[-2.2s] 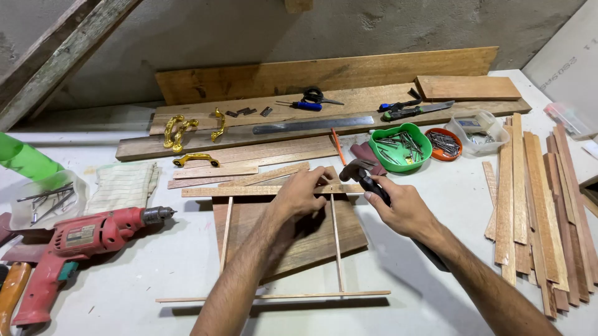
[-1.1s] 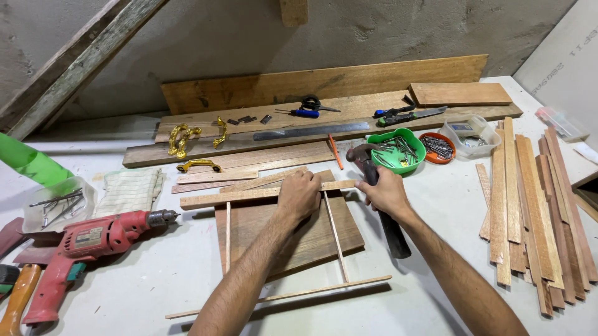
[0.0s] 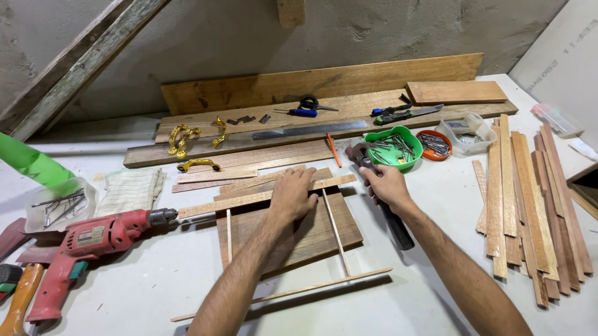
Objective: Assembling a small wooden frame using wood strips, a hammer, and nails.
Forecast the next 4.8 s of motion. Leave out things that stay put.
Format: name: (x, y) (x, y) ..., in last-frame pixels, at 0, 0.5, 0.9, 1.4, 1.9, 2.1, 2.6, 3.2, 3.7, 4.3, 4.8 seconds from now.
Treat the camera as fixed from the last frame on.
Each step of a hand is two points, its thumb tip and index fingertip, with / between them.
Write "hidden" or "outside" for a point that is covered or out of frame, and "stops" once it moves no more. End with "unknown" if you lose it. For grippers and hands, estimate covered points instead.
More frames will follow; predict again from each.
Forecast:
claw hammer with black handle: (382, 192) (420, 218) (415, 210) (418, 225) (418, 225) (418, 225) (418, 225) (418, 225) (407, 203) (271, 194) (268, 196)
small frame of thin wood strips: (281, 243) (273, 237) (264, 234) (264, 234) (264, 234) (264, 234) (264, 234) (264, 234) (264, 234) (296, 238) (303, 240)
small metal nail: hidden hidden hidden hidden hidden hidden (443, 139) (408, 161) (292, 181) hidden hidden
left hand: (314, 196)/(312, 171) (338, 186)/(340, 174) (395, 190)/(394, 184) (434, 143)/(431, 142) (426, 146)/(425, 141) (433, 141)/(431, 137) (446, 141)/(443, 138) (412, 162)/(411, 161) (304, 179)/(301, 176) (211, 206)/(209, 203) (209, 206)/(211, 199)
right hand: (361, 170)/(365, 182) (394, 209)/(400, 203) (402, 195)/(407, 189) (445, 141)/(445, 140) (440, 143)/(443, 144) (443, 140)/(443, 141) (446, 136)/(443, 139) (411, 202)/(418, 188) (377, 192)/(386, 180) (252, 200)/(253, 193) (247, 203)/(247, 198)

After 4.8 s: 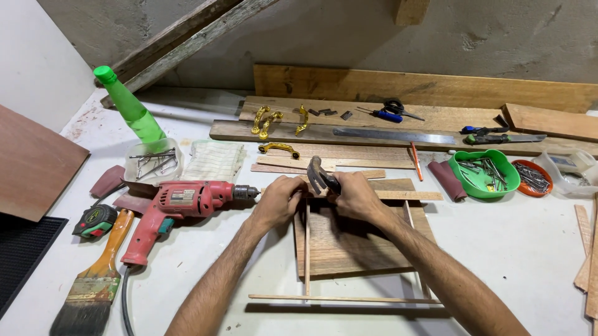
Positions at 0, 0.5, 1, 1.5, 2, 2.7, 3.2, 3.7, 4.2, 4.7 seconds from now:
claw hammer with black handle: (346, 194) (345, 195) (346, 195) (347, 195) (349, 193) (349, 193) (349, 191) (363, 215) stops

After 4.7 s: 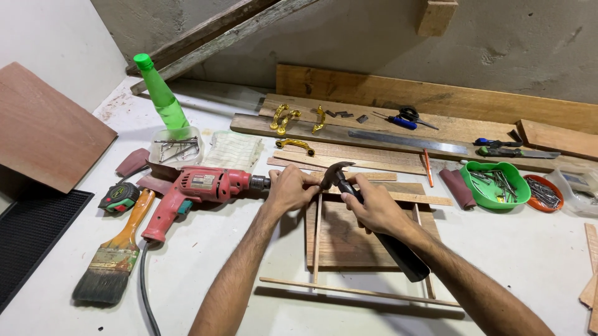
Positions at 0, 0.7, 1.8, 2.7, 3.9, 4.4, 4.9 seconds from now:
claw hammer with black handle: (371, 218) (368, 220) (365, 222) (364, 223) (352, 237) (360, 231) (362, 227)
left hand: (319, 189)/(322, 186) (310, 191)/(309, 177) (311, 190)/(309, 182) stops
right hand: (344, 196)/(347, 186) (343, 199)/(345, 187) (345, 198)/(348, 191) (345, 199)/(351, 194) (347, 204)/(344, 207) (343, 204)/(347, 200) (342, 200)/(347, 191)

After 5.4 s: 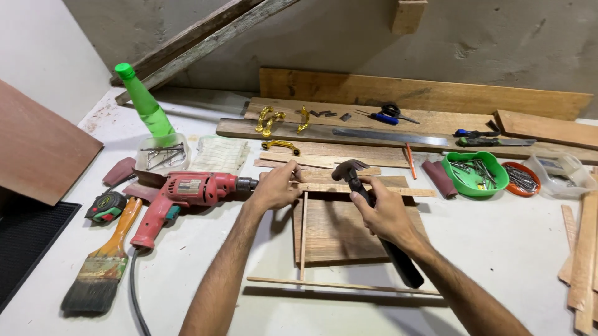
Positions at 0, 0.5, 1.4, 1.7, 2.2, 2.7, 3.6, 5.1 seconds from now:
claw hammer with black handle: (376, 218) (472, 234) (482, 251) stops
small frame of thin wood strips: (356, 236) (350, 236) (343, 243) (347, 246) (346, 248) (346, 250) (346, 244) (329, 225)
left hand: (298, 191)/(298, 179) (364, 200)/(365, 184) (374, 198)/(373, 196) (370, 197)/(374, 195) (371, 197)/(371, 193) (364, 197)/(364, 197) (370, 190)/(373, 187) (503, 180)/(500, 180)
right hand: (353, 196)/(358, 181) (450, 226)/(461, 216) (461, 241)/(472, 233) (436, 214)/(440, 205) (392, 205)/(389, 196) (388, 204)/(385, 194) (388, 201)/(385, 192) (547, 184)/(544, 184)

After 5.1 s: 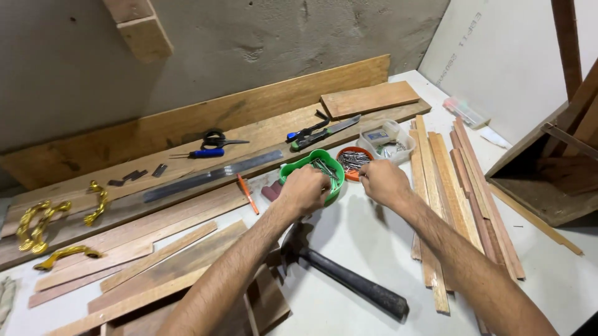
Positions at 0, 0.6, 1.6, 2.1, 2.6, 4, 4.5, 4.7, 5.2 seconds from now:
claw hammer with black handle: (343, 277) (343, 277) (343, 277) (343, 277) (338, 272) (245, 253) (243, 247) stops
small frame of thin wood strips: (178, 315) (178, 315) (178, 315) (178, 315) (178, 315) (208, 324) (212, 324) stops
small metal nail: hidden hidden hidden (345, 176) (267, 234) hidden hidden hidden (190, 267)
left hand: (323, 193)/(321, 193) (343, 167)/(344, 162) (348, 163)/(346, 155) (342, 177)/(341, 171) (267, 235)/(267, 228) (183, 274)/(187, 265) (180, 269)/(184, 265) (175, 268)/(179, 264) (188, 270)/(189, 263)
right hand: (363, 178)/(362, 176) (358, 167)/(358, 164) (353, 166)/(356, 155) (347, 176)/(349, 170) (316, 275)/(324, 255) (208, 271)/(216, 258) (203, 266)/(216, 252) stops

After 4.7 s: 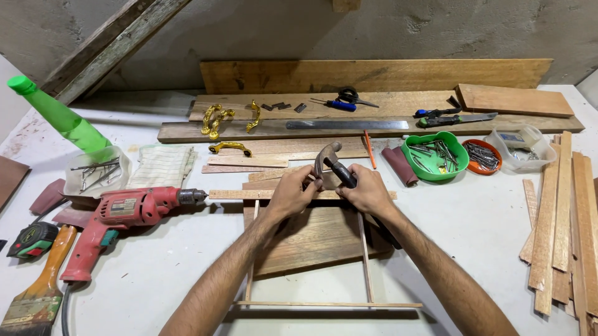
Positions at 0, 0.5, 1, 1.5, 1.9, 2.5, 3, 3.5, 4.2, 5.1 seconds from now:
claw hammer with black handle: (361, 190) (363, 191) (364, 191) (364, 191) (365, 190) (377, 189) (380, 219) (377, 219) (377, 219) (371, 221)
left hand: (320, 181)/(321, 181) (324, 188)/(324, 184) (323, 187)/(323, 185) (322, 189)/(324, 186) (323, 191)/(325, 188) (323, 191)/(324, 189) (327, 195)/(326, 190) (323, 193)/(325, 189) (315, 191)/(319, 181) (312, 191)/(304, 185)
right hand: (338, 190)/(347, 180) (339, 190)/(348, 182) (339, 190)/(349, 182) (339, 190)/(349, 183) (340, 190)/(349, 183) (351, 175)/(356, 167) (353, 208)/(353, 197) (352, 210)/(353, 196) (352, 209)/(355, 202) (349, 210)/(351, 196)

